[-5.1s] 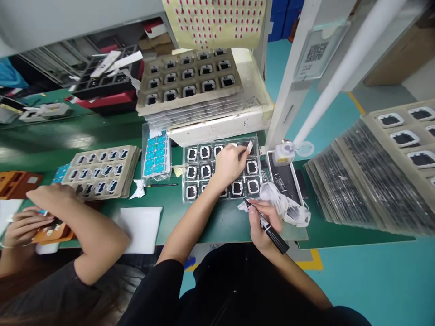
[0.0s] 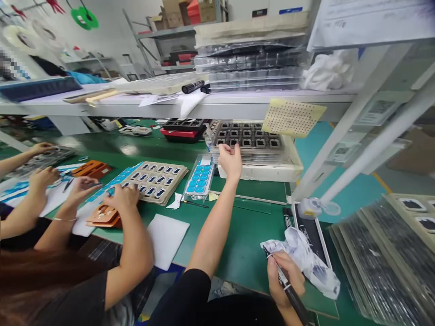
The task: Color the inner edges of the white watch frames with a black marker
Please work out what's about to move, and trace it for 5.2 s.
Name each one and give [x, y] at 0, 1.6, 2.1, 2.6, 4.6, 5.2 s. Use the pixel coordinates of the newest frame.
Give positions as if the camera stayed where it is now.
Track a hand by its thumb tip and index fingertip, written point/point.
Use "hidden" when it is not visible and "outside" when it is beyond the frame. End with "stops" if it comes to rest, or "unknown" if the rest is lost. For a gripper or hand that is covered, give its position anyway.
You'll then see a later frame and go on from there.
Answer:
black marker: [289, 290] outside outside outside outside outside
beige tray of watch frames: [419, 216] outside outside outside [242, 209] [246, 200]
left hand: [236, 144]/[231, 149] [429, 257]/[398, 244] outside/[412, 238] outside [243, 180]/[245, 175] [238, 235]/[233, 258]
right hand: [271, 260]/[271, 261] outside outside outside [370, 323]/outside outside

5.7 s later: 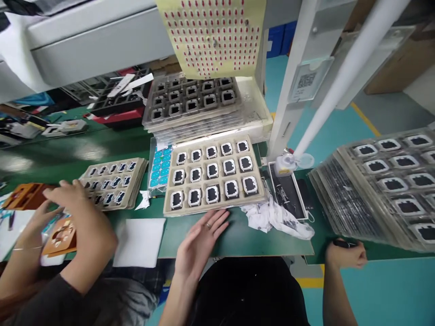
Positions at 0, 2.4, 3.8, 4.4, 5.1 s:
black marker: [345, 244] [274, 251] [248, 252] [249, 253] [250, 256]
white watch frame: [177, 199] [225, 252] [227, 228] stops
left hand: [203, 221]/[216, 211] [232, 255]/[230, 246] [236, 233]/[231, 223] stops
right hand: [339, 239]/[355, 235] [265, 224]/[267, 224] [231, 232]/[232, 236] [230, 232]/[231, 241] [230, 231]/[230, 239]

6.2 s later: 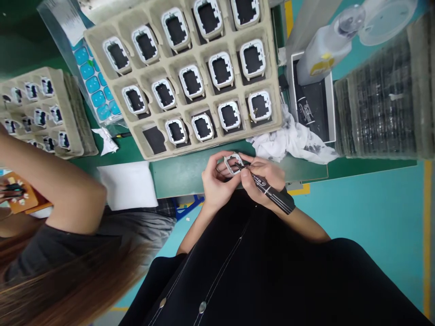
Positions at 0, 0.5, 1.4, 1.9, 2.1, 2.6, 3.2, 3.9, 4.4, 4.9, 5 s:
black marker: [268, 189] [271, 188] [271, 188] [286, 188] [287, 188] [285, 186] [283, 185] [272, 182] [271, 183] stops
white watch frame: [233, 164] [234, 164] [236, 164] [147, 150] [151, 138] stops
white watch frame: [176, 131] [176, 131] [176, 131] [176, 131] [176, 131] [179, 131] [215, 166] [238, 164] stops
left hand: [248, 172]/[231, 156] [249, 172]/[232, 155] [244, 169]/[235, 156] [177, 161]/[130, 135] [170, 143]/[136, 116] [188, 138]/[167, 124] [227, 168]/[212, 160] [243, 170]/[239, 156] stops
right hand: [239, 170]/[241, 180] [244, 170]/[248, 174] [246, 169]/[248, 175] [259, 170]/[268, 170] [262, 168]/[271, 170] [259, 168]/[268, 169] [258, 168]/[269, 168] [244, 165]/[246, 167] [244, 165]/[245, 167] stops

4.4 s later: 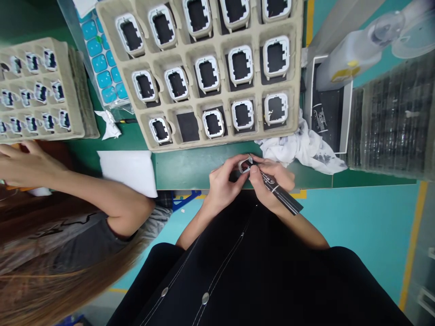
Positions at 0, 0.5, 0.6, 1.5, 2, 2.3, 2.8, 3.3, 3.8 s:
black marker: [277, 189] [275, 191] [275, 191] [293, 185] [290, 187] [288, 186] [294, 188] [277, 187] [278, 188]
white watch frame: [245, 165] [244, 166] [245, 166] [229, 173] [188, 130] stops
white watch frame: [213, 123] [213, 123] [213, 123] [213, 123] [213, 123] [212, 128] [230, 165] [244, 165] [245, 166]
left hand: [248, 170]/[247, 158] [247, 170]/[247, 158] [248, 170]/[247, 158] [240, 184]/[224, 156] [214, 141]/[195, 110] [222, 135]/[204, 127] [244, 170]/[226, 157] [251, 172]/[243, 157] [251, 172]/[244, 159]
right hand: [250, 167]/[252, 170] [248, 168]/[249, 172] [250, 167]/[250, 171] [269, 165]/[276, 170] [266, 166]/[274, 171] [265, 167]/[272, 170] [270, 168]/[279, 170] [250, 167]/[252, 172] [251, 168]/[253, 172]

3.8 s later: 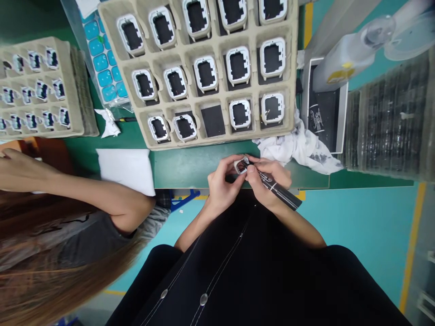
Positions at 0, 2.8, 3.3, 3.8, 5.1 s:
black marker: [275, 187] [288, 194] [285, 191] [283, 188] [272, 191]
white watch frame: [242, 165] [214, 122] stops
white watch frame: [240, 113] [240, 113] [243, 121] [240, 163] [241, 167]
left hand: [248, 171]/[242, 158] [225, 126]/[230, 102] [250, 144]/[250, 110] [249, 171]/[241, 151] [246, 171]/[243, 160]
right hand: [248, 167]/[250, 171] [264, 175]/[272, 175] unknown

